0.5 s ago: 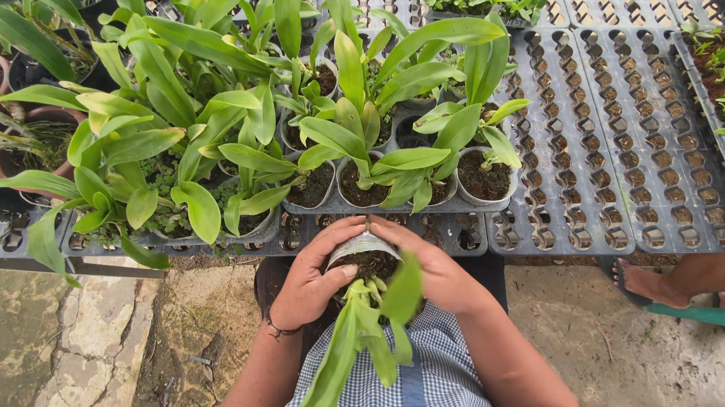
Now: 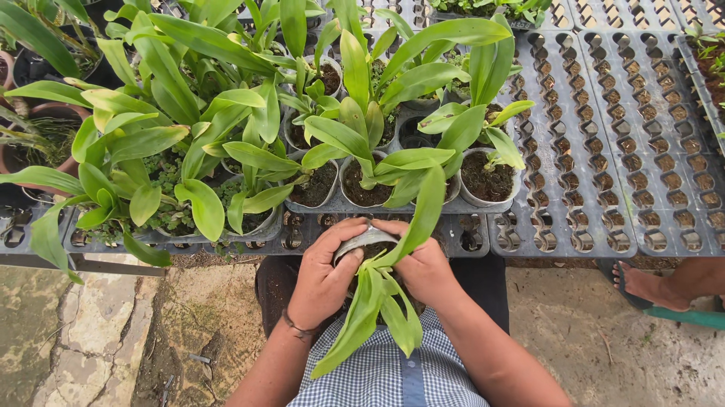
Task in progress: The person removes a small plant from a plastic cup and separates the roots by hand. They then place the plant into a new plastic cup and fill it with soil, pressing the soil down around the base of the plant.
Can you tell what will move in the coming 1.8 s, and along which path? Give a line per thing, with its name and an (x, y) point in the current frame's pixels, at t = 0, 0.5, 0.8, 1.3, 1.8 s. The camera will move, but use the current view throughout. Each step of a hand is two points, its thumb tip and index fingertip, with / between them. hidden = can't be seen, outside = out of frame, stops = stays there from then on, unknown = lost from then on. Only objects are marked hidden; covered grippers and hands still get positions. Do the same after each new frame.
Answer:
plastic cup with green leafy plant: (367, 256) (368, 270) (363, 265) stops
left hand: (358, 252)/(366, 229) (351, 277)/(361, 226) (362, 280)/(361, 227) (346, 277)/(357, 226) (346, 268)/(360, 219)
right hand: (382, 245)/(377, 220) (383, 254)/(375, 215) (384, 254)/(373, 229) (373, 264)/(375, 234) (380, 265)/(371, 233)

